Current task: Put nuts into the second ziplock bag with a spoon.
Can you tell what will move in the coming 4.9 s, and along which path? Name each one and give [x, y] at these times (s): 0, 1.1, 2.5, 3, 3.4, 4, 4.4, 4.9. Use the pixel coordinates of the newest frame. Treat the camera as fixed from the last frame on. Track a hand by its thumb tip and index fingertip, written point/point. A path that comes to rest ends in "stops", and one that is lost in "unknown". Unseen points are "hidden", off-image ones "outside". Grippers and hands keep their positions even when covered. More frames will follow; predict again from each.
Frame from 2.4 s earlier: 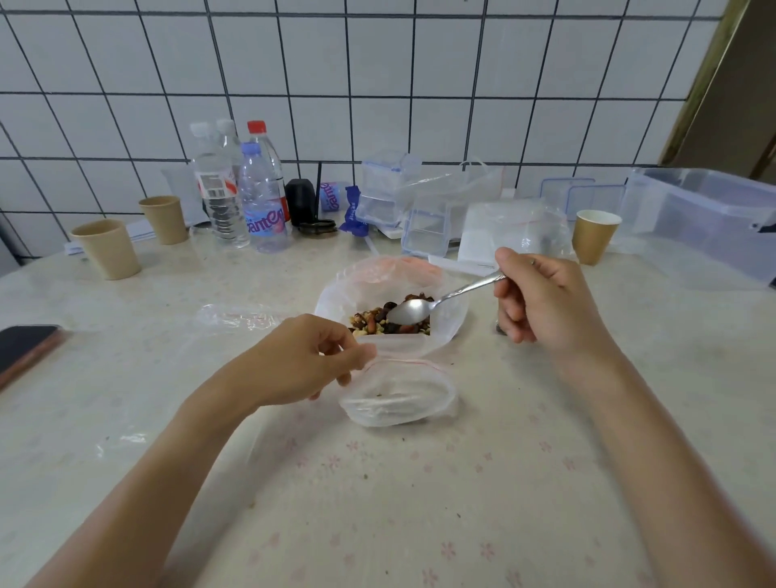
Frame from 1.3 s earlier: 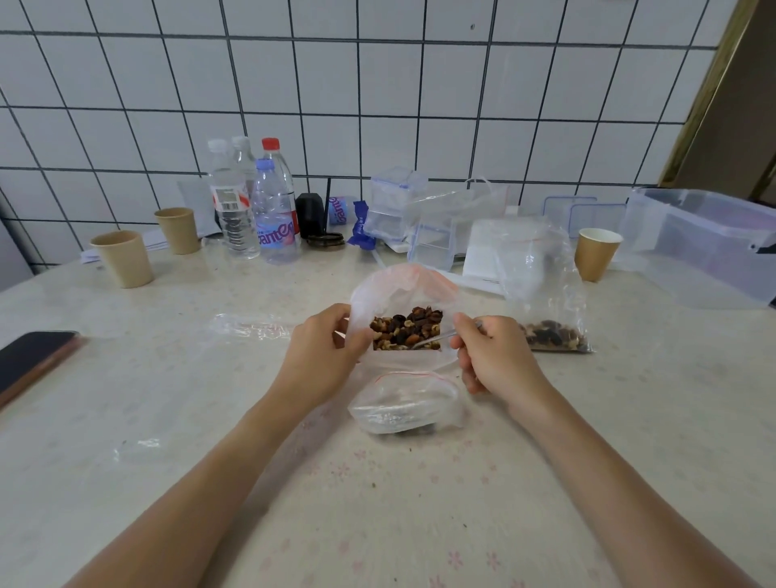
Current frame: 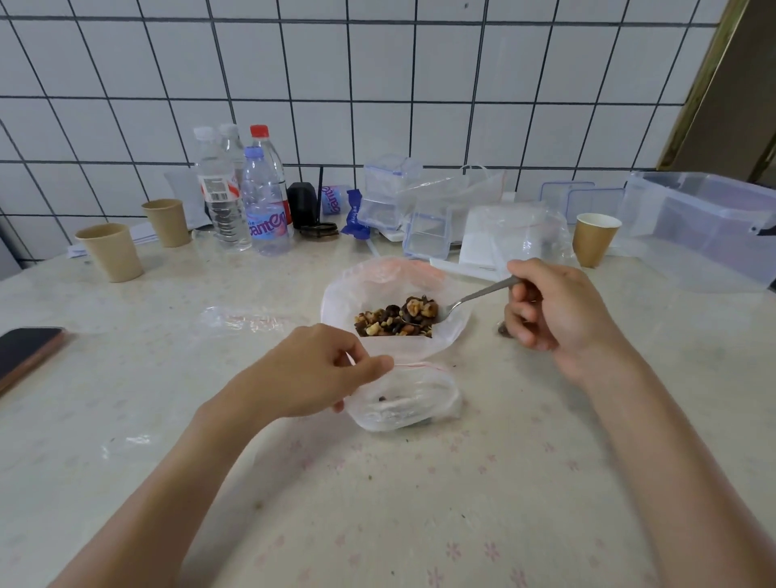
metal spoon: [467, 298] [453, 300] [428, 325] [429, 308] [446, 307] [431, 338] [442, 310] [446, 315]
left hand: [392, 357]/[366, 381] [366, 316]/[345, 344] [360, 303]/[358, 286] [344, 291]/[326, 283] [378, 339]/[347, 366] [378, 346]/[379, 366] [363, 340]/[356, 367] [358, 283]/[321, 266]
right hand: [506, 266]/[520, 298] [502, 250]/[510, 301] [445, 309]/[430, 323] [470, 293]/[449, 306] [488, 271]/[465, 296] [457, 281]/[441, 321] [490, 256]/[466, 292] [459, 278]/[447, 310]

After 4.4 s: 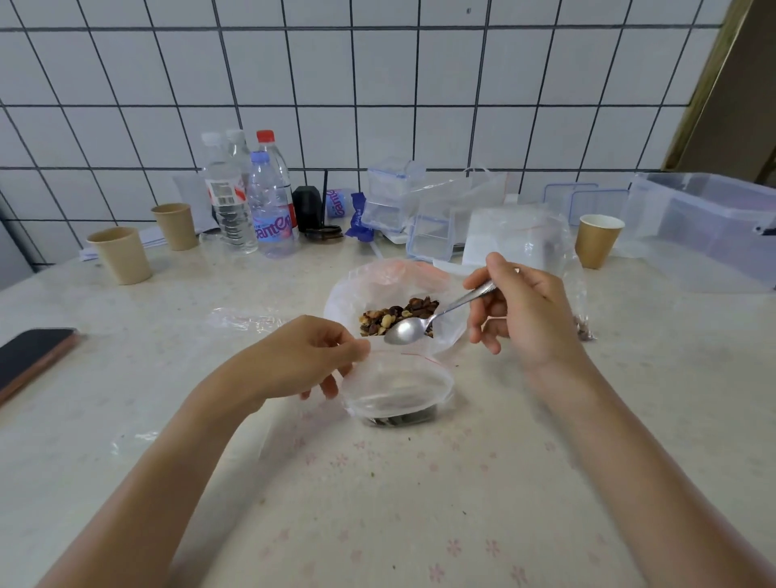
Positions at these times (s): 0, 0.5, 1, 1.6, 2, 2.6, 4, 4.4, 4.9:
metal spoon: [444, 309] [449, 314] [430, 317] [435, 312] [450, 298] [457, 323] [451, 316] [431, 326] [433, 324]
left hand: [366, 339]/[360, 365] [362, 284]/[325, 267] [351, 279]/[367, 277] [351, 278]/[367, 271] [367, 283]/[347, 260] [393, 350]/[370, 365] [366, 322]/[339, 329] [369, 323]/[364, 311] [371, 321]/[367, 308]
right hand: [491, 256]/[468, 291] [460, 278]/[449, 310] [452, 303]/[437, 309] [466, 300]/[445, 307] [489, 278]/[461, 292] [487, 270]/[473, 300] [468, 280]/[456, 310] [446, 300]/[433, 323] [451, 308]/[437, 316]

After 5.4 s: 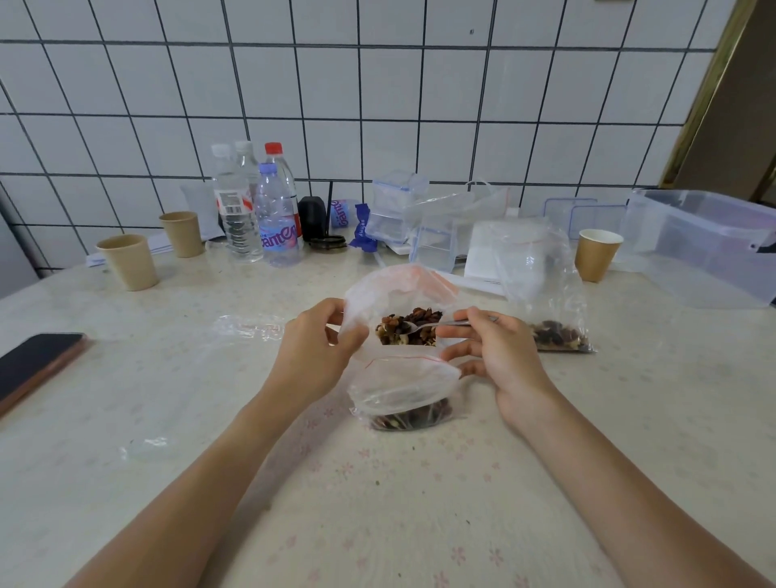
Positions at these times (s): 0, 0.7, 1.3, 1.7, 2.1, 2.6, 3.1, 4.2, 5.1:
metal spoon: [436, 324] [460, 318] [431, 347] [452, 310] [448, 320] [443, 319] [445, 322] [451, 335] [461, 312]
left hand: [363, 320]/[353, 307] [387, 366]/[374, 381] [386, 353]/[387, 368] [356, 293]/[329, 311] [404, 285]/[377, 258] [387, 267]/[390, 263] [391, 264]/[397, 258] [393, 352]/[387, 356] [369, 297]/[322, 300]
right hand: [471, 310]/[451, 322] [504, 275]/[485, 302] [459, 295]/[442, 330] [507, 267]/[482, 299] [474, 287]/[463, 310] [455, 299]/[445, 312] [480, 305]/[460, 316] [485, 278]/[469, 313] [494, 282]/[480, 302]

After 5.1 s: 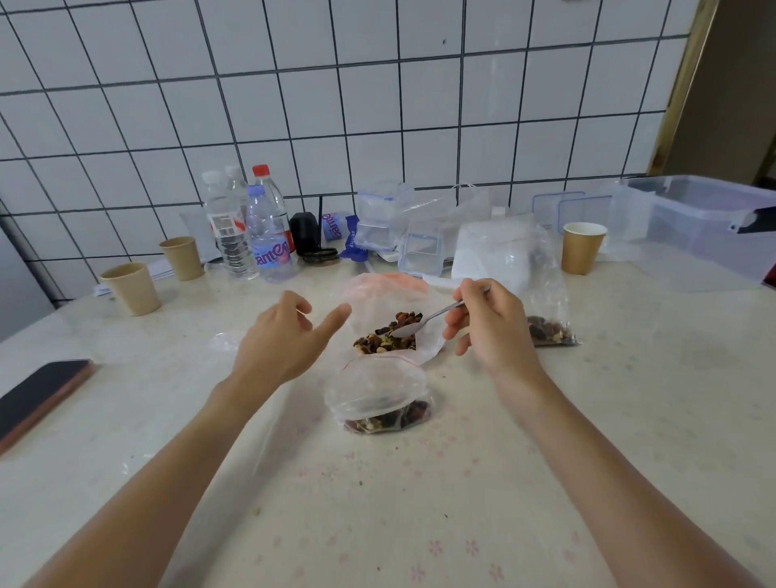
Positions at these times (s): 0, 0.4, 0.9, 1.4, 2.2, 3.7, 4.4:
metal spoon: [436, 314] [417, 327] [411, 333] [418, 331] [433, 328] [404, 337] [420, 322]
left hand: [349, 306]/[309, 312] [336, 322]/[335, 318] [341, 325]/[348, 307] [337, 320]/[343, 300] [362, 364]/[355, 376] [346, 323]/[348, 338] [340, 318]/[335, 333]
right hand: [466, 282]/[454, 303] [433, 309]/[423, 320] [430, 315]/[417, 325] [445, 320]/[430, 328] [467, 276]/[454, 304] [427, 312]/[415, 332] [456, 307]/[434, 317]

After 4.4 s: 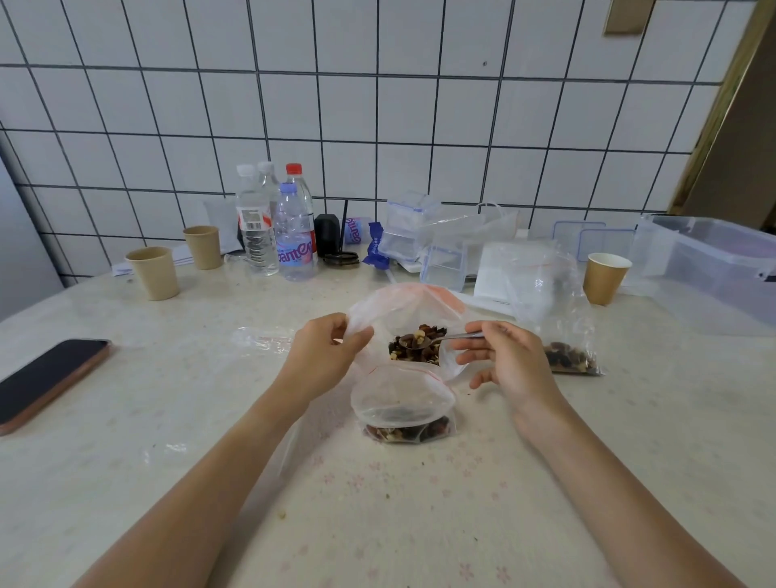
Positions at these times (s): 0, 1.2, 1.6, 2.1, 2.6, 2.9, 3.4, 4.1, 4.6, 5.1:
metal spoon: [451, 337] [469, 362] [474, 323] [449, 345] [439, 352] [447, 342] [462, 329] [435, 362] [455, 333] [468, 329]
left hand: [370, 325]/[362, 340] [400, 362]/[395, 374] [388, 327]/[355, 340] [382, 325]/[367, 345] [381, 335]/[388, 318] [364, 324]/[376, 310] [382, 323]/[364, 290] [398, 354]/[391, 374] [387, 343]/[370, 359] [382, 308]/[360, 286]
right hand: [489, 327]/[466, 333] [483, 312]/[468, 334] [531, 289]/[505, 312] [461, 326]/[451, 341] [459, 337]/[446, 342] [476, 332]/[461, 337] [513, 309]/[489, 322] [470, 311]/[454, 340] [505, 294]/[482, 321] [495, 310]/[489, 320]

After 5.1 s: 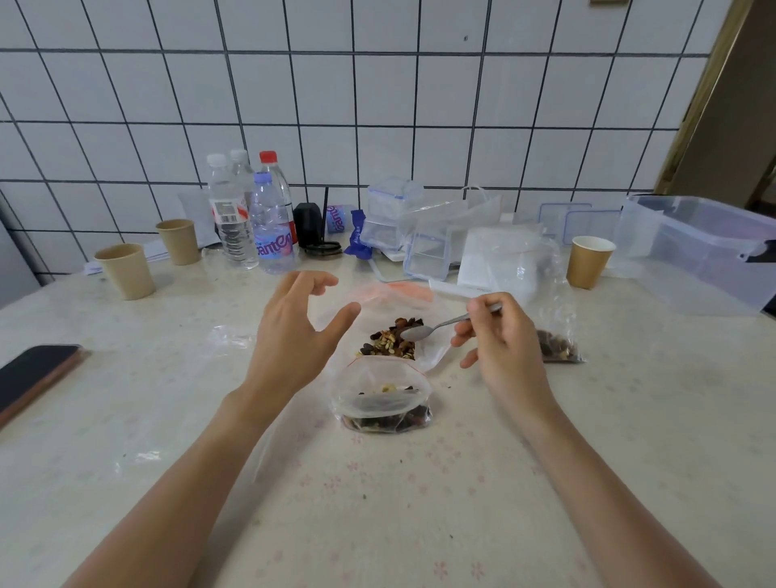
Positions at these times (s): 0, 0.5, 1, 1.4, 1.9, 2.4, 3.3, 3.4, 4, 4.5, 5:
metal spoon: [446, 323] [430, 338] [418, 340] [421, 335] [432, 331] [441, 342] [446, 369] [445, 358] [421, 345] [415, 342] [413, 338]
left hand: [358, 304]/[335, 281] [396, 306]/[381, 307] [383, 283]/[390, 283] [381, 287]/[390, 280] [365, 287]/[367, 274] [350, 341]/[336, 366] [348, 351]/[329, 368] [338, 332]/[307, 343] [350, 335]/[337, 325] [355, 328]/[340, 310] [352, 324]/[340, 312]
right hand: [474, 302]/[467, 312] [435, 322]/[431, 338] [431, 329]/[424, 338] [437, 326]/[427, 332] [459, 322]/[447, 328] [477, 334]/[463, 339] [477, 361]/[462, 367] [483, 341]/[468, 348] [432, 330]/[422, 346] [434, 327]/[426, 341] [436, 327]/[431, 333]

